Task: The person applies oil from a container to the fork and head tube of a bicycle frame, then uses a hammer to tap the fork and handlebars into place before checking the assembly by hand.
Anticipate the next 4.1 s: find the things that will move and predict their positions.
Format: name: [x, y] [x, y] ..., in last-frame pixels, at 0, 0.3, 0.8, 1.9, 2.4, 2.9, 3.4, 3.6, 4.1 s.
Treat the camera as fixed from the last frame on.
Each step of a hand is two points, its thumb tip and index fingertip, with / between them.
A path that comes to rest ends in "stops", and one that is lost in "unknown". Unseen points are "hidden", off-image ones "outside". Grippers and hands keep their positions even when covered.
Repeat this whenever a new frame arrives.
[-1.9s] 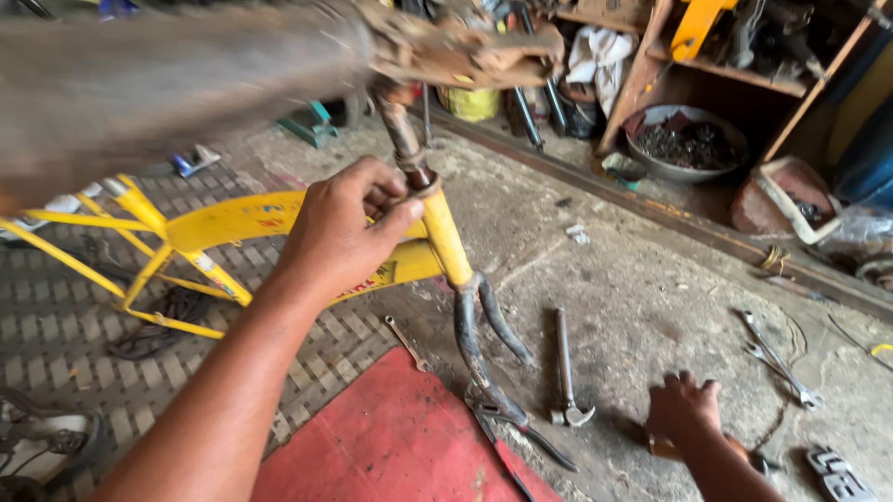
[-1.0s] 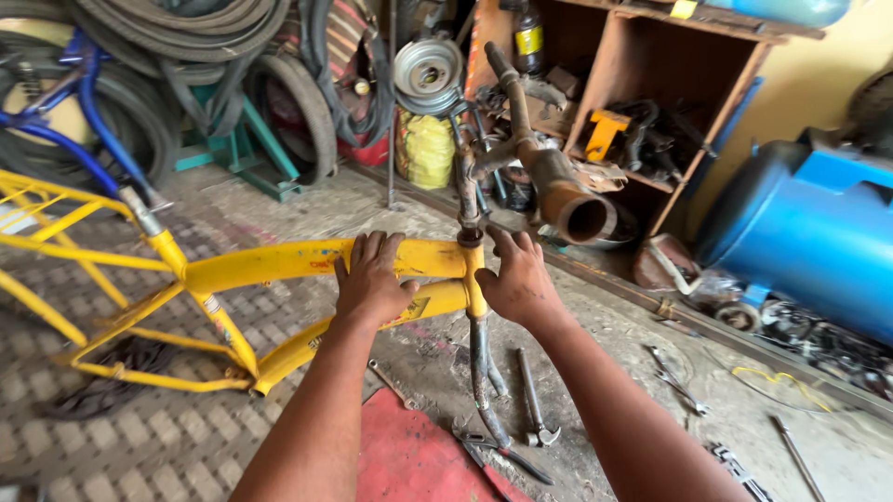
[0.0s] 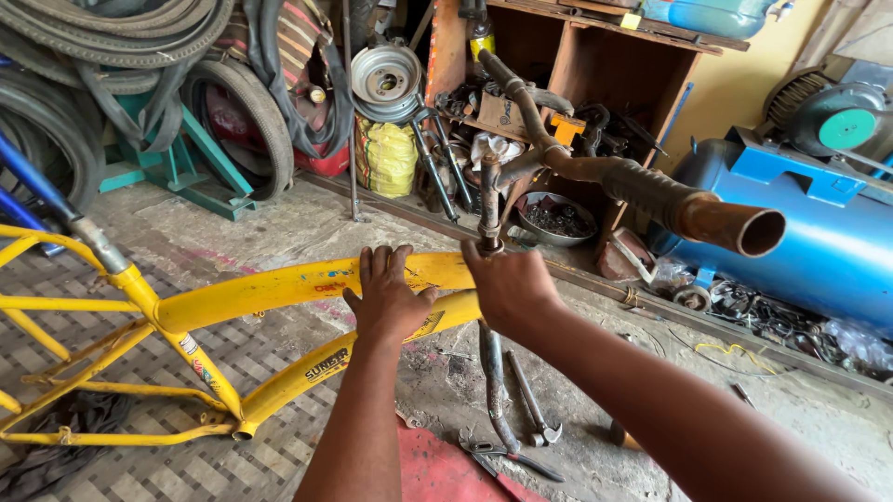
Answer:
left hand: [433, 294]/[407, 249] [434, 294]/[407, 249] [434, 297]/[404, 249] [431, 302]/[403, 249] [431, 302]/[404, 250] [431, 302]/[404, 248] [429, 302]/[403, 248] [428, 302]/[404, 248] [424, 284]/[367, 262]
right hand: [486, 290]/[474, 238] [497, 291]/[486, 240] [525, 300]/[508, 246] [504, 284]/[474, 233] [502, 282]/[511, 225] [489, 315]/[495, 257] [494, 294]/[514, 235] [492, 312]/[497, 250] [514, 355]/[530, 315]

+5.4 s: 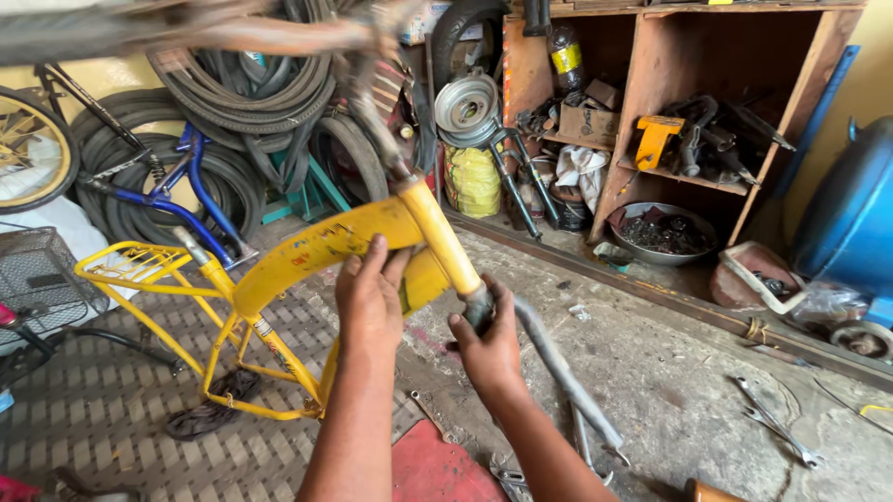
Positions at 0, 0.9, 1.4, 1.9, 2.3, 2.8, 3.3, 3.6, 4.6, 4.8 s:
yellow bicycle frame with fork and handlebars: [335, 240] [302, 236] [306, 237] [308, 237] [306, 230] [379, 239] [387, 258] [370, 253] [212, 201] [215, 212]
brown oil bottle with black nozzle: [714, 495] [714, 495] [714, 495] [714, 495] [714, 495] [714, 495] outside [709, 471] outside outside
left hand: [380, 238]/[380, 222] [366, 229]/[369, 214] [358, 228]/[368, 218] [459, 265]/[428, 271] [480, 283]/[480, 294] [507, 298]/[501, 321] [517, 316]/[514, 334] [505, 306]/[503, 320] [429, 243]/[432, 260] [430, 258]/[438, 268]
right hand: [451, 319]/[483, 280] [447, 297]/[468, 265] [448, 303]/[473, 269] [453, 315]/[488, 256] [470, 333]/[494, 244] [721, 417]/[743, 400] outside/[719, 495] [696, 498]/[731, 471] outside outside

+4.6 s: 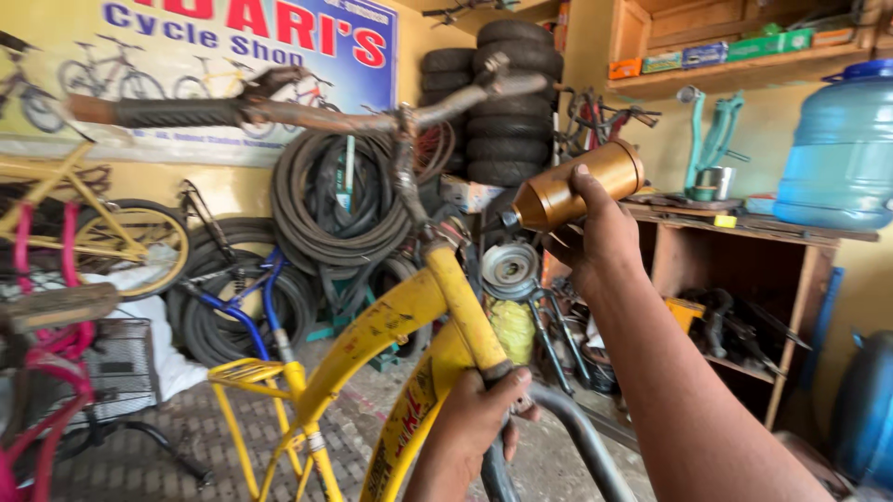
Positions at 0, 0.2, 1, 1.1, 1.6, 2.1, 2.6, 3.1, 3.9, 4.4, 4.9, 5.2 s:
brown oil bottle with black nozzle: [576, 188] [567, 198] [567, 212] [566, 218] [562, 214] [554, 203] [555, 208] [554, 204] [543, 196] [545, 195] [536, 196] [547, 198]
left hand: [523, 373]/[521, 386] [524, 384]/[524, 393] [546, 391]/[536, 407] [544, 392]/[535, 408] [546, 394]/[538, 411] [543, 394]/[534, 406] [543, 396]/[536, 410] stops
right hand: [584, 175]/[579, 189] [572, 179]/[571, 192] [560, 201]/[570, 206] [559, 207]/[568, 210] [554, 208]/[575, 208] [542, 200]/[570, 193] [545, 206]/[576, 202] [543, 202]/[578, 192] [524, 200]/[567, 184] [524, 200]/[572, 177] [511, 206]/[567, 168] [526, 204]/[580, 174]

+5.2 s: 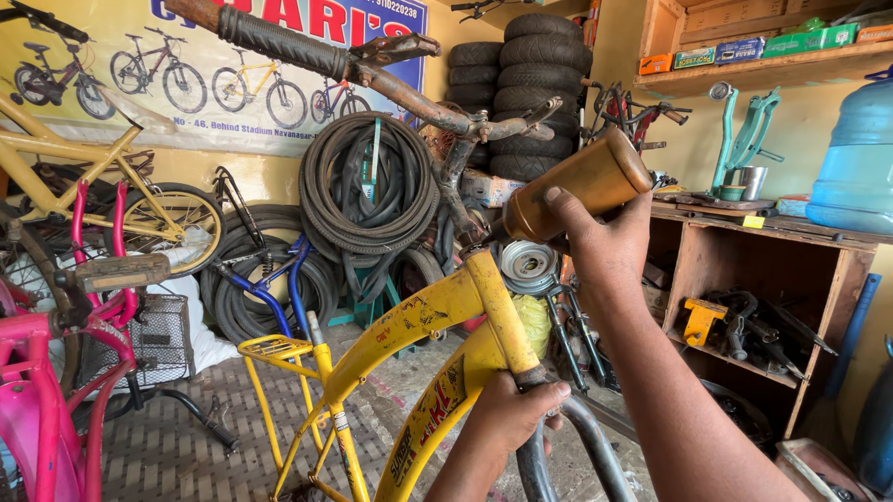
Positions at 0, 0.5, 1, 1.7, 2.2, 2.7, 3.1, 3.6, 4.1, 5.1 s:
yellow bicycle frame with fork and handlebars: [417, 317] [418, 318] [417, 315] [419, 317] [412, 317] [410, 323] [421, 313] [488, 274] [592, 279] [701, 281]
brown oil bottle with black nozzle: [573, 188] [575, 191] [584, 215] [587, 231] [661, 330] [610, 390] [600, 356] [667, 290] outside outside
left hand: [564, 391]/[557, 395] [566, 391]/[560, 395] [565, 389]/[559, 394] [566, 391]/[560, 395] [559, 392]/[554, 397] [547, 391]/[546, 398] [467, 351]/[448, 346] [497, 298]/[484, 257] [644, 208]/[580, 179] [647, 179]/[632, 117]
right hand: [552, 195]/[608, 166] [555, 198]/[613, 168] [570, 216]/[629, 195] [578, 231]/[629, 215] [682, 323]/[660, 313] [646, 391]/[616, 378] [628, 354]/[609, 343] [699, 289]/[679, 277] outside outside

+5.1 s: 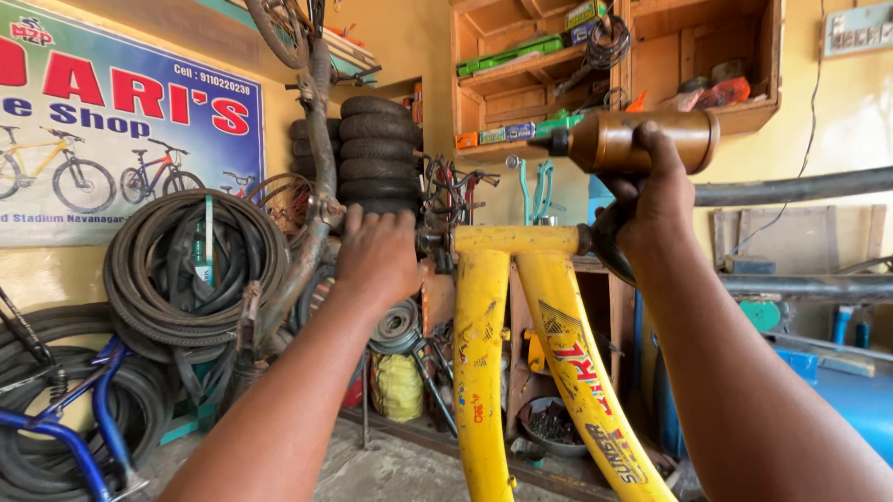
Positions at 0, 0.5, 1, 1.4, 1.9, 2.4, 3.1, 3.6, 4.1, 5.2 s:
yellow bicycle frame with fork and handlebars: [479, 356] [486, 348] [493, 338] [495, 337] [493, 338] [493, 339] [493, 341] [489, 341] [478, 337] [480, 339]
brown oil bottle with black nozzle: [638, 142] [595, 122] [541, 152] [540, 154] [539, 155] [542, 160] [544, 162] [544, 163] [536, 162] [530, 169]
left hand: [426, 267]/[404, 214] [418, 240]/[417, 239] [427, 235]/[425, 250] [426, 233]/[426, 246] [427, 233]/[427, 246] [425, 234]/[425, 249] [426, 235]/[426, 246] [427, 234]/[427, 236] [431, 247]/[411, 217] [362, 295]/[357, 290]
right hand: [647, 131]/[633, 141] [591, 114]/[630, 105] [531, 149]/[559, 146] [529, 147]/[559, 148] [525, 150]/[557, 153] [531, 153]/[561, 156] [535, 156]/[562, 161] [536, 157]/[560, 162] [528, 153]/[549, 158] [523, 159]/[547, 166]

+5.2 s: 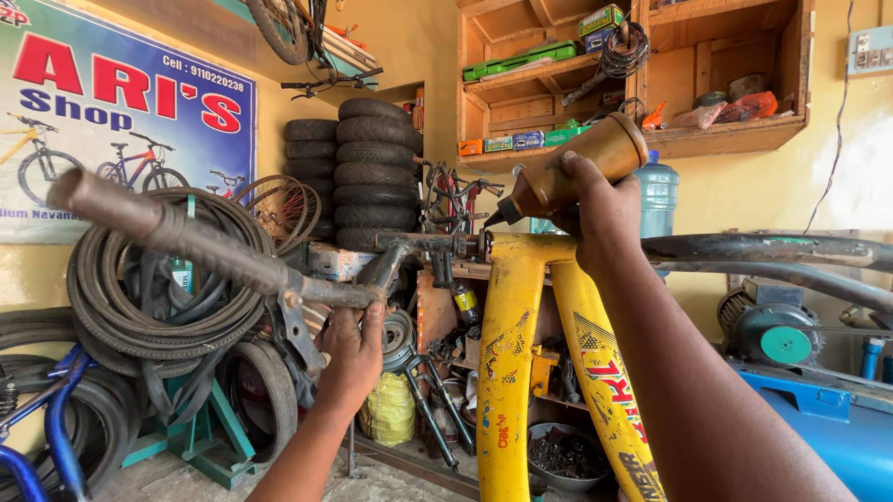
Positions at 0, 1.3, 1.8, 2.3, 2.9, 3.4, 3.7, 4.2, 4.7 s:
brown oil bottle with black nozzle: [576, 169] [739, 150] [596, 164] [580, 171] [584, 171] [588, 173] [594, 168] [597, 165] [581, 163]
left hand: [376, 302]/[369, 296] [384, 270]/[373, 264] [380, 208]/[367, 214] [393, 195]/[384, 220] [393, 197]/[383, 218] [392, 198]/[380, 215] [392, 279]/[383, 282] [211, 284]/[268, 281] [339, 430]/[321, 344]
right hand: [572, 156]/[593, 167] [731, 142]/[764, 148] [592, 151]/[612, 157] [574, 161]/[588, 170] [577, 161]/[598, 171] [580, 165]/[602, 173] [593, 156]/[608, 164] [594, 150]/[597, 160] [579, 151]/[588, 163]

